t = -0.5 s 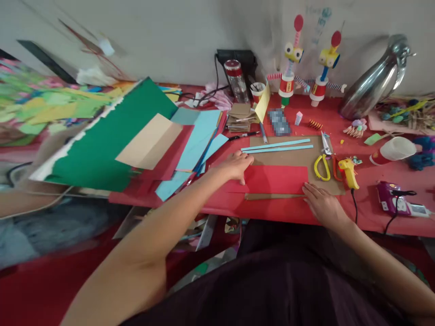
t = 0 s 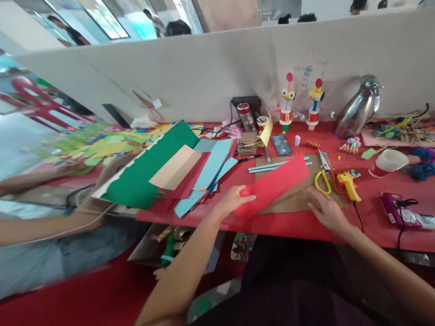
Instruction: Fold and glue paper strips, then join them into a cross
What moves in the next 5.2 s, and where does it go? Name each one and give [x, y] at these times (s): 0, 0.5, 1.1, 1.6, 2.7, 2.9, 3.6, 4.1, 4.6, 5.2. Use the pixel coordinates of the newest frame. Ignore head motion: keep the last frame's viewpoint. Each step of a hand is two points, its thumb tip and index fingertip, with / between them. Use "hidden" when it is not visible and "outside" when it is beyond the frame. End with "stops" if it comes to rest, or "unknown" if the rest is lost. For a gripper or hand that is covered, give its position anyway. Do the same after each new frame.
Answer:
red paper sheet: [273, 187] [263, 178] [268, 170] [266, 159] [263, 162] [263, 162] [264, 161] [264, 162] [262, 160] [259, 152]
scissors with yellow and red handles: [326, 174] [326, 174] [326, 174] [326, 174] [326, 174] [326, 174] [326, 174] [322, 176] [324, 174] [303, 167]
yellow hot glue gun: [348, 184] [348, 184] [348, 184] [348, 184] [346, 184] [344, 184] [361, 181] stops
left hand: [259, 197]/[256, 193] [271, 193]/[264, 183] [271, 186]/[269, 181] [268, 166]/[264, 164] [266, 168]/[263, 164] [267, 168]/[263, 165] [267, 169]/[263, 164] [267, 168]/[263, 165] [266, 168]/[261, 164] [263, 155]/[258, 154]
right hand: [309, 203]/[304, 190] [278, 189]/[279, 179] [281, 188]/[277, 192] [327, 186]/[322, 178] [319, 185]/[323, 180] [339, 191]/[343, 183] [364, 185]/[360, 184] [317, 189]/[320, 178] [323, 187]/[329, 175] [306, 164]/[296, 172]

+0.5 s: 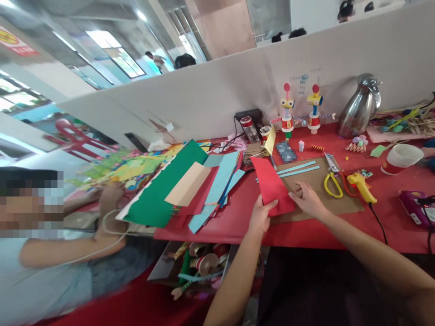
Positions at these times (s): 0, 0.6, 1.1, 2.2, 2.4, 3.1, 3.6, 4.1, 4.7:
red paper sheet: [272, 186] [276, 178] [273, 167] [270, 170] [271, 170] [271, 169] [271, 170] [269, 169] [266, 160]
scissors with yellow and red handles: [336, 177] [336, 177] [336, 177] [336, 177] [336, 177] [336, 177] [331, 178] [334, 175] [311, 171]
yellow hot glue gun: [360, 186] [360, 186] [360, 186] [359, 184] [357, 184] [375, 179] stops
left hand: [281, 201]/[273, 191] [280, 193]/[278, 188] [275, 173]/[271, 172] [274, 176]/[270, 173] [274, 176]/[271, 173] [275, 176]/[271, 172] [275, 176]/[270, 173] [274, 176]/[269, 173] [269, 164]/[265, 163]
right hand: [288, 196]/[288, 186] [290, 195]/[288, 199] [338, 188]/[332, 181] [330, 188]/[333, 182] [352, 192]/[355, 183] [379, 183]/[375, 182] [329, 192]/[331, 181] [335, 190]/[339, 176] [313, 168]/[304, 177]

